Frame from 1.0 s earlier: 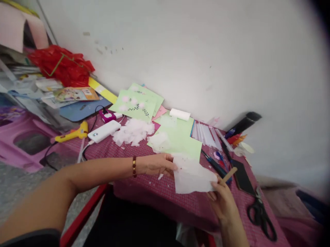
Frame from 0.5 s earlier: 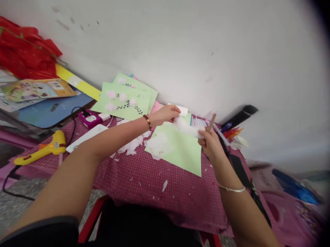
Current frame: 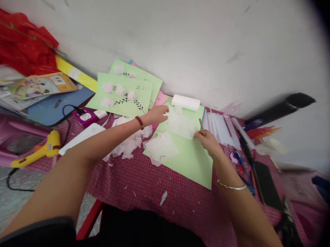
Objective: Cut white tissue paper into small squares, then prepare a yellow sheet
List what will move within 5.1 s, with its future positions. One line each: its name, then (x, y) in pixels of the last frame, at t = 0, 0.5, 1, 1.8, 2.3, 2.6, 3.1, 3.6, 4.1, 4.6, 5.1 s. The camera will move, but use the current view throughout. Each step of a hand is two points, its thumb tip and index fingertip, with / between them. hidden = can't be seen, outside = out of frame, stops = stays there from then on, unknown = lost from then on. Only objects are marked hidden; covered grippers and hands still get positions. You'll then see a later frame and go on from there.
ragged white tissue sheet: (163, 146) (163, 146) (178, 149) (189, 155) (185, 157) (183, 153) (186, 156) (194, 166) (190, 189) (204, 182) (174, 196)
wooden craft stick: (202, 126) (209, 148) (207, 147) (220, 155) (209, 153) (207, 155) (214, 153) (228, 163) (222, 185) (244, 182) (207, 199)
left hand: (165, 119)/(168, 116) (166, 130)/(167, 131) (188, 138)/(181, 140) (180, 145)/(176, 145) (184, 150)/(182, 147) (191, 148)/(188, 147) (190, 145)/(183, 147) (187, 156)/(183, 155) (182, 188)/(177, 161) (194, 177)/(199, 177) (161, 194)/(163, 197)
right hand: (195, 135)/(198, 136) (198, 153)/(198, 154) (197, 155)/(197, 145) (205, 160)/(202, 159) (198, 162)/(196, 161) (195, 164)/(195, 162) (200, 157)/(201, 159) (206, 165)/(208, 168) (202, 191)/(204, 177) (218, 185)/(212, 181) (198, 209)/(191, 202)

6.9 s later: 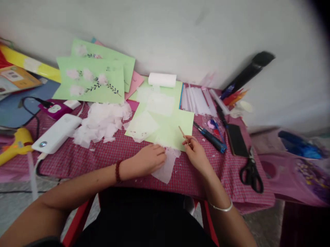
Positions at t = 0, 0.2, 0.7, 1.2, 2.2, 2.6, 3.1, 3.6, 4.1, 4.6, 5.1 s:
wooden craft stick: (184, 135) (191, 130) (208, 110) (199, 104) stops
left hand: (164, 161)/(162, 160) (166, 169)/(163, 166) (162, 160)/(160, 161) (162, 158)/(158, 161) (162, 159)/(158, 162) (162, 157)/(159, 160) stops
right hand: (186, 144)/(183, 143) (193, 139)/(189, 136) (207, 116)/(207, 115) (215, 109)/(213, 105) (217, 139)/(216, 136) (220, 133)/(221, 133) (226, 135)/(224, 132) (221, 134)/(219, 132) (226, 132)/(222, 129) (225, 127)/(222, 125) (227, 126)/(223, 124)

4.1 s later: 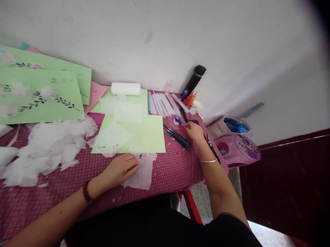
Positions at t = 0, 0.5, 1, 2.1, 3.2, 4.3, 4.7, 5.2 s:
ragged white tissue sheet: (142, 172) (142, 172) (142, 172) (142, 172) (140, 167) (136, 186) stops
black scissors: (213, 150) (213, 150) hidden (210, 159) (172, 198) (156, 188) (148, 188) (149, 189)
left hand: (138, 165)/(136, 169) (138, 165)/(136, 169) (138, 165)/(136, 169) (137, 162)/(135, 166) (143, 185)/(144, 187) (130, 169)/(129, 169) (127, 171)/(132, 156) (130, 169)/(129, 171)
right hand: (189, 128)/(186, 126) (188, 124)/(185, 123) (189, 124)/(186, 122) (214, 157)/(214, 151) (193, 208)/(173, 191) (174, 199)/(163, 183) (169, 194)/(161, 182) (174, 201)/(162, 185)

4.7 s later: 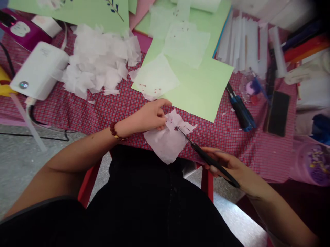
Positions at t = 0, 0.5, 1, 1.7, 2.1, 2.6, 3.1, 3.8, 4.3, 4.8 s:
ragged white tissue sheet: (168, 141) (169, 141) (170, 140) (170, 138) (170, 139) (170, 138) (168, 138) (167, 135) (167, 131) (167, 131)
black scissors: (206, 158) (209, 161) (200, 148) (199, 145) (197, 144) (199, 142) (215, 155) (224, 161) (220, 164) (209, 155)
left hand: (164, 121)/(172, 108) (168, 121)/(166, 123) (164, 122)/(168, 122) (166, 121)/(170, 122) (165, 121)/(169, 121) (166, 121)/(175, 114) (165, 119)/(162, 121) (170, 113)/(173, 106) (166, 155)/(175, 152) (166, 154)/(174, 152)
right hand: (207, 167)/(198, 150) (213, 178)/(199, 153) (210, 158)/(191, 142) (207, 156)/(191, 139) (199, 154)/(190, 139) (207, 152)/(194, 138) (223, 168)/(206, 147) (221, 172)/(212, 147) (221, 177)/(206, 155) (208, 168)/(198, 146)

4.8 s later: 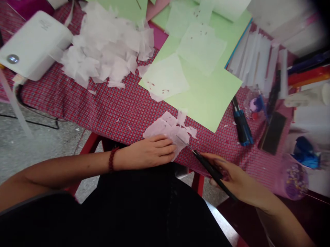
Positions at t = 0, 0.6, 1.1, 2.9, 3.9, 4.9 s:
ragged white tissue sheet: (167, 134) (167, 134) (168, 136) (164, 141) stops
black scissors: (207, 165) (208, 163) (202, 156) hidden (216, 112) (237, 109)
small white tissue piece: hidden hidden hidden (191, 96) (210, 71) (224, 67)
left hand: (164, 158)/(173, 157) (166, 159)/(173, 157) (169, 159)/(165, 155) (193, 106)/(194, 106) (215, 76)/(204, 80) (229, 68)/(215, 75)
right hand: (205, 179)/(197, 154) (204, 175)/(197, 153) (198, 166)/(193, 146) unknown

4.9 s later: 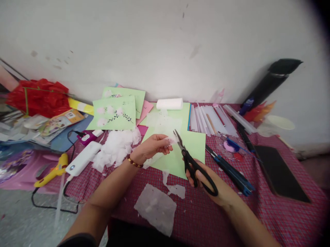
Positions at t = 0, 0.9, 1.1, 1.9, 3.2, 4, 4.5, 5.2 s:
black scissors: (191, 165) (197, 163) (194, 164) (187, 169) (189, 169) (207, 159) (211, 157) (200, 164)
small white tissue piece: (171, 141) (164, 136) (164, 136) (170, 142) (170, 140) (175, 145) (177, 137) (178, 133)
left hand: (172, 142)/(171, 145) (164, 135)/(162, 136) (166, 135)/(164, 138) (172, 139)/(169, 142) (174, 144)/(173, 141) (174, 150)/(173, 149) (174, 142)/(173, 140) (178, 131)/(176, 132)
right hand: (195, 170)/(186, 164) (206, 164)/(187, 159) (201, 169)/(187, 162) (187, 175)/(182, 168) (189, 173)/(183, 168) (212, 163)/(198, 155) (213, 164)/(202, 157) (202, 170)/(193, 164)

